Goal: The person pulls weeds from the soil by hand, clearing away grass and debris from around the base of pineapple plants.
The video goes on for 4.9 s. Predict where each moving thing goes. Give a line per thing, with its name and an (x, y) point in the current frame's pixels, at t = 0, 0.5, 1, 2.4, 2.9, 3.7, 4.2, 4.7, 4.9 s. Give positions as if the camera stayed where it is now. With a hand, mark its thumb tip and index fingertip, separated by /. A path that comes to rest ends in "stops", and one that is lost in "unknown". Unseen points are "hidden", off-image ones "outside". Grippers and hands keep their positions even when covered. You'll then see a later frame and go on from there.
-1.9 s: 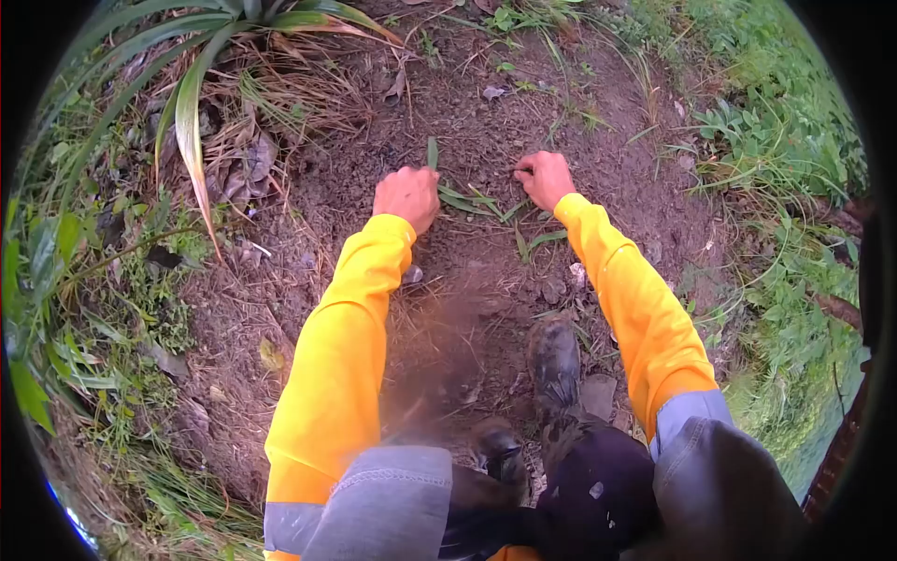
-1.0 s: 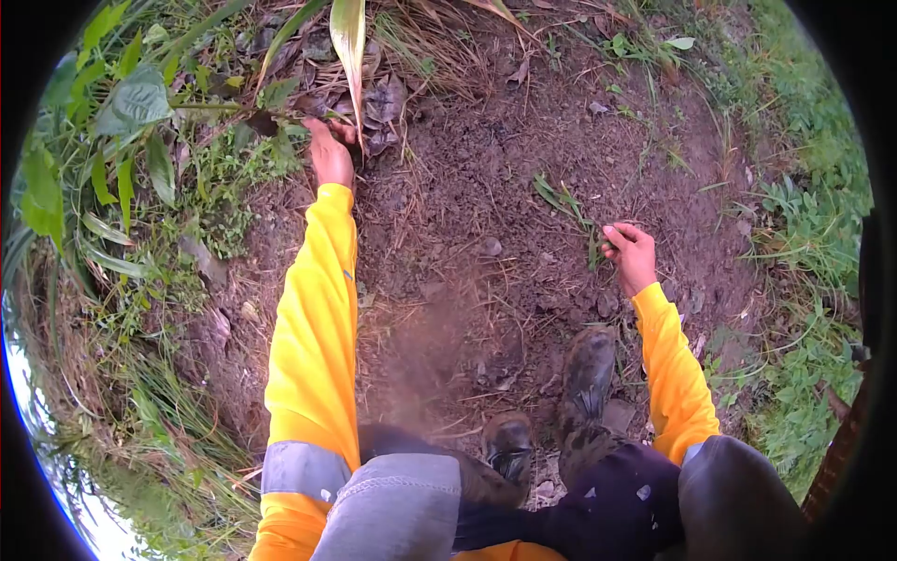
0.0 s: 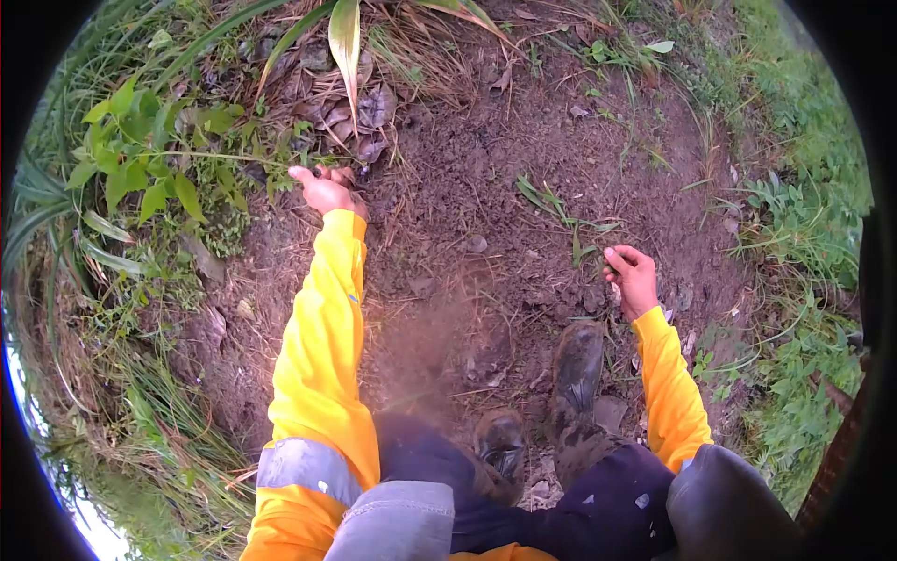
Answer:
tall leafy weed: (161, 154) (146, 221) (143, 368) hidden hidden hidden hidden hidden hidden
bunch of thin flowering weeds: hidden hidden hidden (198, 197) (125, 254) (182, 189) (165, 218) (118, 344) (134, 443)
left hand: (285, 171)/(321, 173) (270, 279)/(309, 283) (225, 384)/(249, 373) (230, 196)/(236, 210) (133, 238)/(147, 253) (203, 197)/(200, 201) (188, 225)/(184, 230) (101, 374)/(100, 379) (105, 465)/(107, 475)
right hand: (607, 251)/(608, 250) (640, 272)/(643, 270) (307, 306)/(311, 294) (377, 227)/(363, 180) (373, 234)/(362, 181) (233, 194)/(255, 188) (251, 260)/(266, 256) (261, 241)/(271, 236) (260, 238)/(267, 234)

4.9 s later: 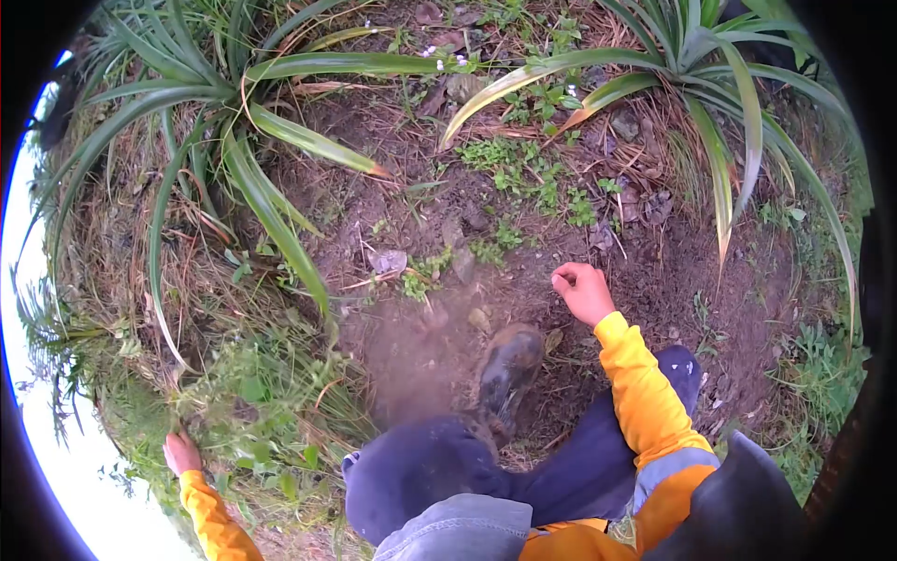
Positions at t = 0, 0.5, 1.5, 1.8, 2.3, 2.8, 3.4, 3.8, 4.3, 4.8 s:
small green weed clump: (421, 276) (421, 276) (433, 255) (450, 254) (394, 340) (475, 268) (501, 250) (373, 291) (371, 286) (300, 341)
small green weed sprig: (495, 245) (495, 245) (495, 245) (495, 245) (495, 245) (549, 259) (550, 256) (550, 254) (546, 276) (515, 288)
left hand: (184, 422)/(179, 431) (255, 367)/(236, 355) (436, 244)/(431, 252) (450, 237)/(443, 257) (407, 326)/(392, 342) (490, 274)/(472, 236) (492, 252)/(491, 246) (392, 288)/(384, 300) (379, 273)/(376, 281) (302, 326)/(314, 335)
right hand: (554, 279)/(555, 275) (461, 280)/(476, 246) (427, 250)/(426, 234) (546, 271)/(546, 266) (481, 269)/(501, 216) (536, 256)/(538, 251) (527, 255)/(529, 224) (525, 258)/(527, 250) (523, 279)/(525, 271) (489, 293)/(490, 279)

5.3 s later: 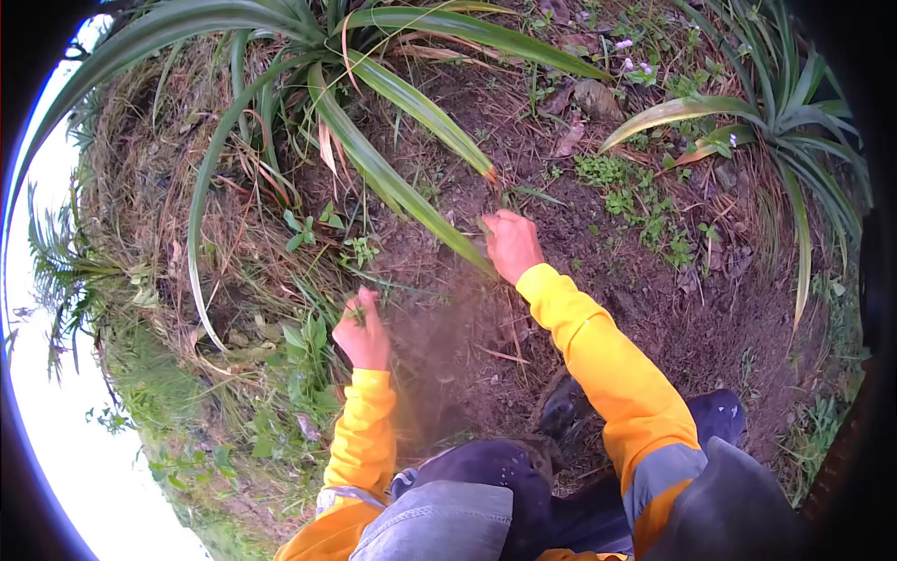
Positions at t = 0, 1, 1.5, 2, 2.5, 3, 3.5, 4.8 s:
small green weed sprig: (584, 311) (494, 288) (517, 334) (516, 325) (578, 316) (579, 315) (593, 317) (618, 317)
left hand: (369, 291)/(372, 293) (244, 391)/(232, 401) (386, 277)/(362, 269) (364, 288)/(359, 289) (348, 232)/(366, 248) (339, 200)/(307, 209) (295, 219)/(314, 233) (291, 290)/(276, 279)
right hand: (489, 230)/(488, 222) (517, 314)/(509, 291) (518, 344)/(515, 336) (520, 336)/(514, 330) (579, 325)/(572, 323) (580, 322)/(573, 321) (596, 322)/(586, 323) (618, 322)/(610, 321)

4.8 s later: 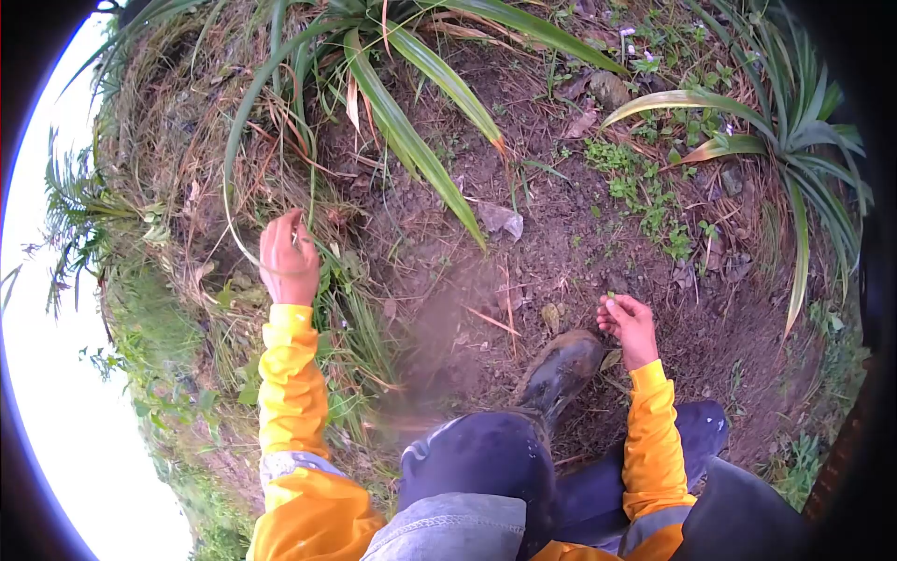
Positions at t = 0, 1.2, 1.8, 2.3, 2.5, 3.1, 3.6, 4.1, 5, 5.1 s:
small green weed sprig: (611, 296) (624, 296) (633, 301) (608, 306) (631, 307) (612, 302) (542, 274) hidden hidden hidden
bunch of grass blades and sprigs: hidden hidden hidden (542, 168) (542, 168) (542, 168) (542, 168) (542, 168) (523, 165) (523, 166)
left hand: (302, 225)/(289, 212) (418, 203)/(397, 219) (372, 369)/(359, 369) (510, 218)/(511, 205) (481, 188)/(483, 171) (454, 167)/(455, 153) (446, 164)/(444, 155) (445, 154)/(441, 150) (453, 145)/(446, 138) (454, 125)/(437, 116)
right hand: (610, 301)/(603, 299) (619, 301)/(614, 300) (629, 308)/(627, 302) (604, 313)/(608, 306) (627, 313)/(628, 308) (609, 306)/(608, 304) (538, 279)/(540, 271) (469, 149)/(466, 138) (518, 165)/(519, 155) (521, 167)/(521, 158)

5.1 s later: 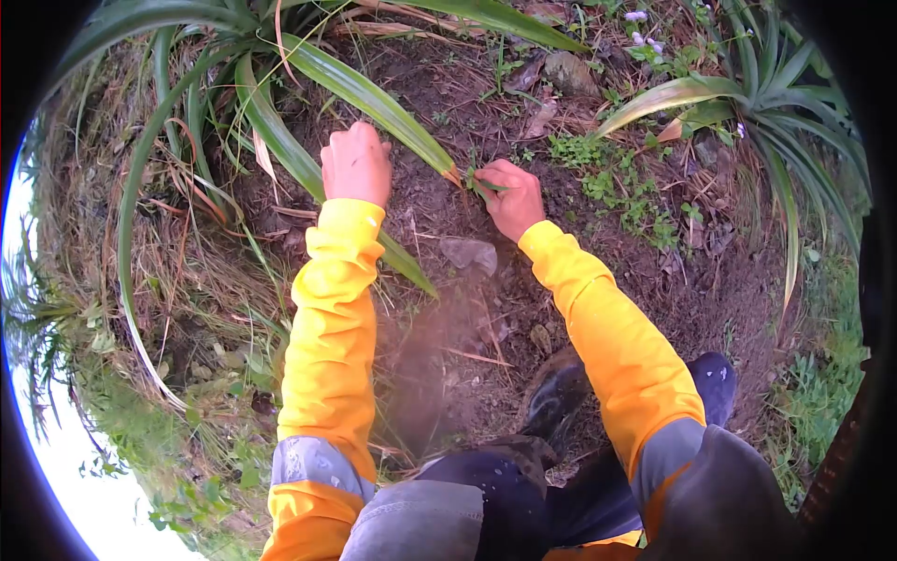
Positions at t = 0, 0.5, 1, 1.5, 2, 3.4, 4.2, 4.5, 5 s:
bunch of grass blades and sprigs: (484, 185) (520, 206) (559, 190) (501, 87) (629, 154) (624, 221) (688, 288) (692, 242) (665, 221)
left hand: (390, 152)/(367, 144) (393, 163)/(375, 172) (373, 121)/(357, 111) (437, 175)/(428, 177) (532, 107)/(527, 106) (516, 101)/(518, 130) (589, 185)/(581, 179) (598, 212)/(590, 172) (612, 198)/(605, 187)
right hand: (479, 185)/(478, 175) (499, 195)/(501, 193) (541, 198)/(543, 189) (493, 87)/(500, 80) (599, 142)/(595, 138) (614, 207)/(655, 189) (682, 275)/(676, 282) (662, 247)/(710, 228) (666, 224)/(671, 228)

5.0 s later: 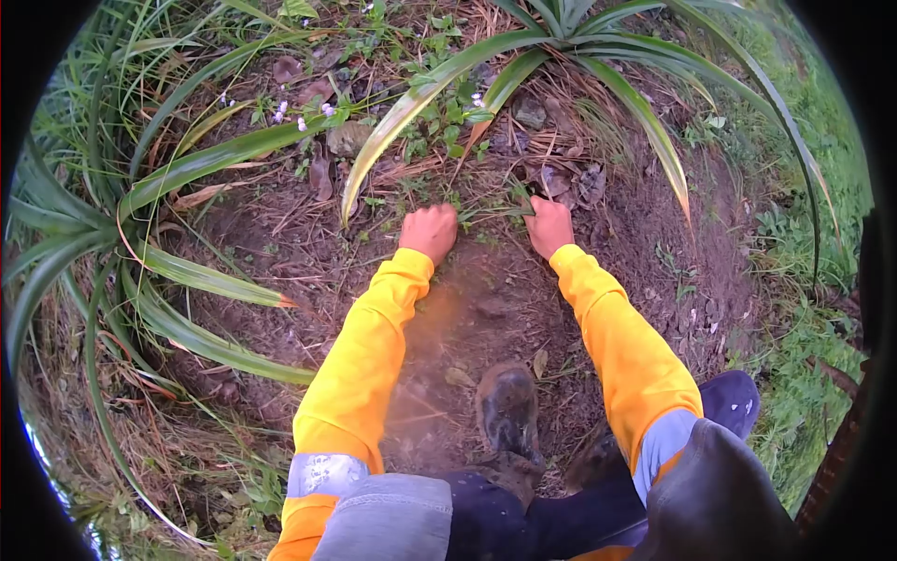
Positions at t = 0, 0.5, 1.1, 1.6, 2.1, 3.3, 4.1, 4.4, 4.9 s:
bunch of grass blades and sprigs: (519, 209) (544, 239) (485, 234) (449, 235) (482, 229) (482, 249) (486, 274) (510, 250) (469, 250)
clump of small-leaved weeds: (460, 210) (473, 339) (379, 393) (411, 440) outside hidden hidden hidden hidden
left hand: (454, 221)/(443, 216) (471, 343)/(459, 347) (399, 384)/(394, 387) (428, 431)/(427, 432) (266, 548)/(271, 549) (429, 310)/(419, 306) (445, 323)/(439, 320) (454, 316)/(447, 312) (435, 281)/(427, 280)
right hand: (522, 210)/(529, 211) (518, 237)/(532, 234) (480, 241)/(484, 226) (451, 245)/(444, 222) (468, 244)/(468, 234) (473, 262)/(472, 254) (486, 278)/(475, 268) (490, 258)/(488, 250) (455, 260)/(455, 249)

